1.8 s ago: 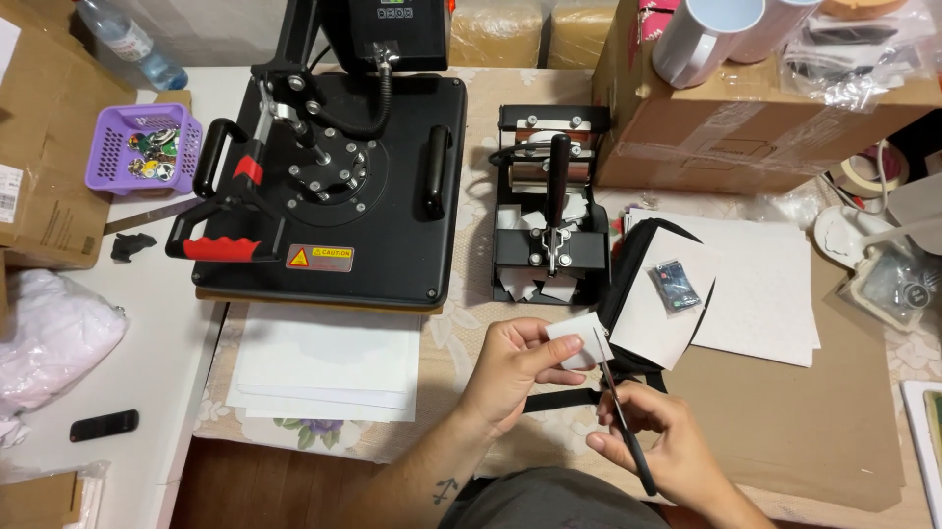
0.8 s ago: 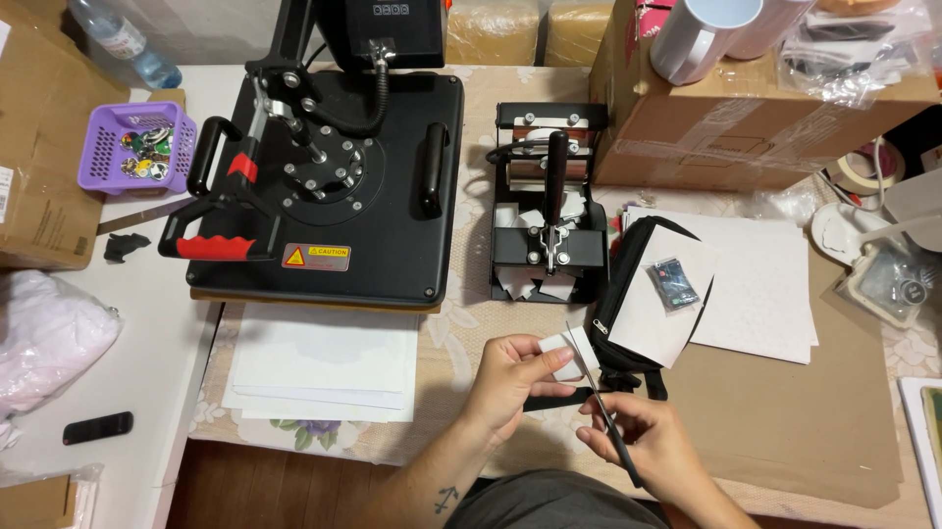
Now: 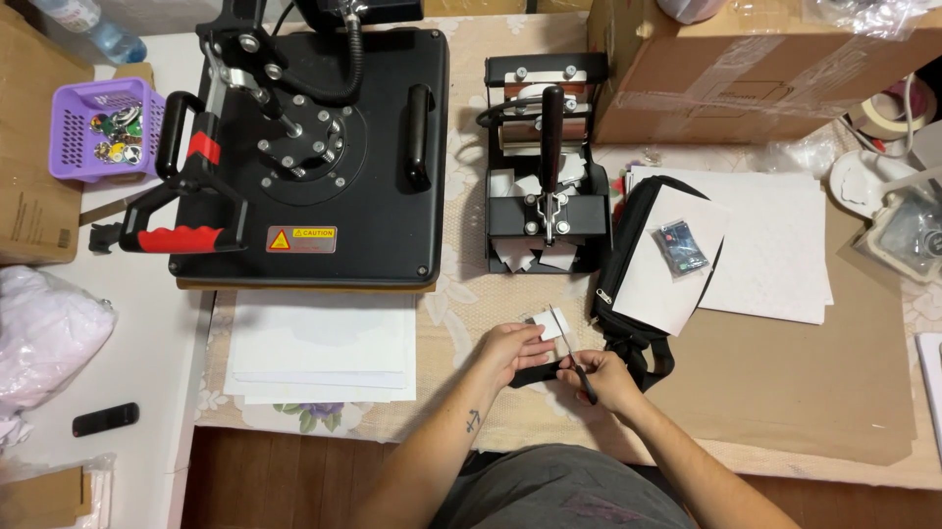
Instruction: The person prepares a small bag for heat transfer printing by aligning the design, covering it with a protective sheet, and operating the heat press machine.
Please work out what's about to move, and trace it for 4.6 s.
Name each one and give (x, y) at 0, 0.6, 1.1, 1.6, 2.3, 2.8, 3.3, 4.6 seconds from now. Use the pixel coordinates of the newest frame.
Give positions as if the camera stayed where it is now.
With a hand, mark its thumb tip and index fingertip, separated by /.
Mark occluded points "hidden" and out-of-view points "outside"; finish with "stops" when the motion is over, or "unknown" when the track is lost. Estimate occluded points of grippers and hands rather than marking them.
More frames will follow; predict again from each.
black-handled scissors: (577, 366) (575, 365) (575, 364) (575, 364) (573, 366) (571, 367) (572, 368) (545, 367)
left hand: (543, 325)/(540, 330) (547, 315)/(544, 319) (550, 314)/(547, 319) (550, 317)/(549, 322) (542, 312)/(542, 313) (546, 316)/(545, 317) (546, 318)/(546, 319) (565, 342)/(563, 335)
right hand: (558, 379)/(561, 370) (548, 377)/(558, 371) (548, 375)/(556, 368) (551, 376)/(559, 368) (550, 374)/(556, 371) (547, 375)/(555, 369) (549, 379)/(556, 371) (557, 331)/(556, 328)

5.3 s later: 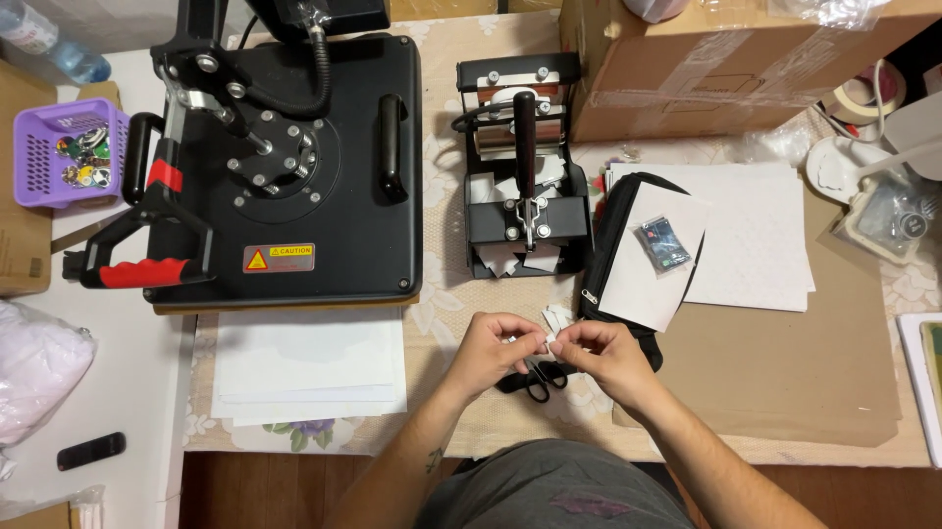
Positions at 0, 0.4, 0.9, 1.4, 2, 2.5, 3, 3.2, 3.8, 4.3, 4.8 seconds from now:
white adhesive paper piece: (549, 341) (550, 345) (557, 353) (578, 366) (724, 325) outside outside (883, 219) (752, 173) (848, 212) (737, 240)
small blue picture in clear packet: (662, 244) (662, 244) (662, 244) (662, 244) (662, 244) (662, 244) (662, 244) (662, 244) (670, 254) (750, 271) (751, 271)
left hand: (547, 338)/(549, 334) (547, 342)/(551, 336) (546, 345)/(552, 338) (557, 355)/(562, 347) (607, 314)/(610, 316) (840, 179)/(840, 186) (843, 238)/(808, 249) (718, 279)/(713, 250) (638, 301)/(678, 215) (651, 302)/(677, 231) (648, 305)/(672, 232)
right hand: (546, 347)/(548, 346) (545, 350)/(545, 351) (565, 346)/(555, 347) (581, 360)/(569, 355) (678, 350)/(677, 344) (869, 366)/(869, 368) (844, 338)/(850, 330) (764, 298)/(782, 279) (647, 273)/(686, 229) (735, 292)/(784, 263) (695, 276)/(695, 283)

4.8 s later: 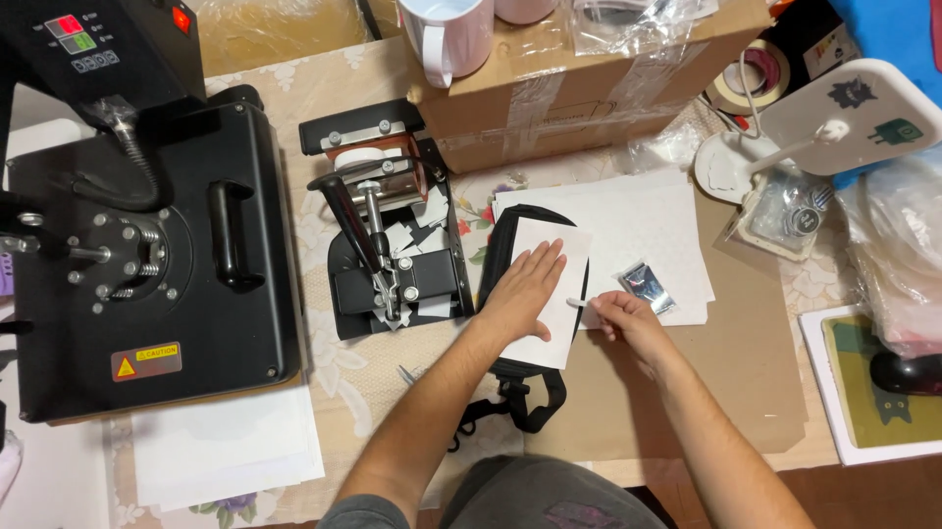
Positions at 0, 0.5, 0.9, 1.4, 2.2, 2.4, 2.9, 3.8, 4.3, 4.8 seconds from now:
white adhesive paper strip: hidden hidden hidden hidden hidden hidden hidden (469, 365) (486, 364) (526, 339)
right hand: (596, 301)/(598, 307) (578, 303)/(593, 308) (573, 304)/(594, 306) (582, 310)/(601, 308) (577, 302)/(577, 307) (577, 300)/(577, 305) (635, 312)/(619, 320) (542, 343)/(538, 334) (504, 360)/(498, 366) (543, 352)/(542, 340)

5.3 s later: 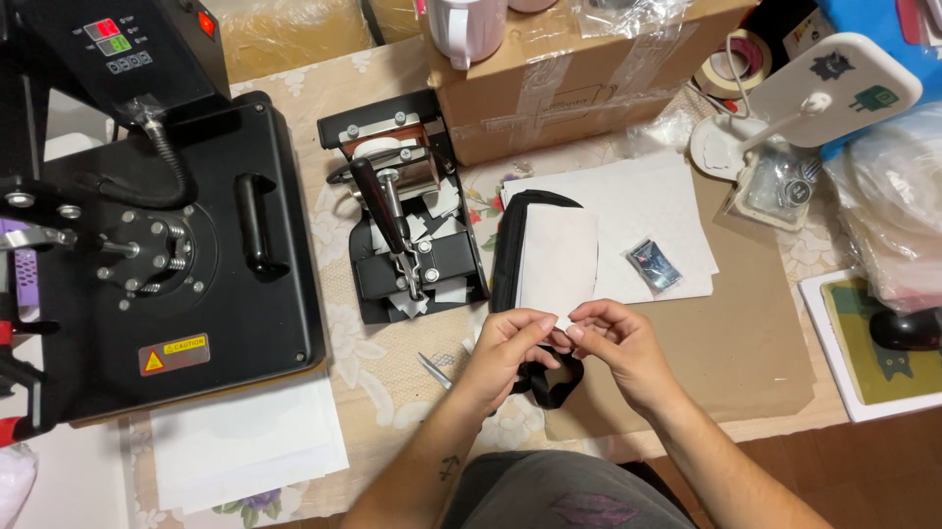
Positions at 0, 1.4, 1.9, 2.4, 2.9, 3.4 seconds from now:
white adhesive paper strip: (564, 323) (574, 356) stops
left hand: (555, 320)/(566, 325) (561, 358)/(573, 355) stops
right hand: (571, 330)/(570, 315) (578, 361)/(571, 349) stops

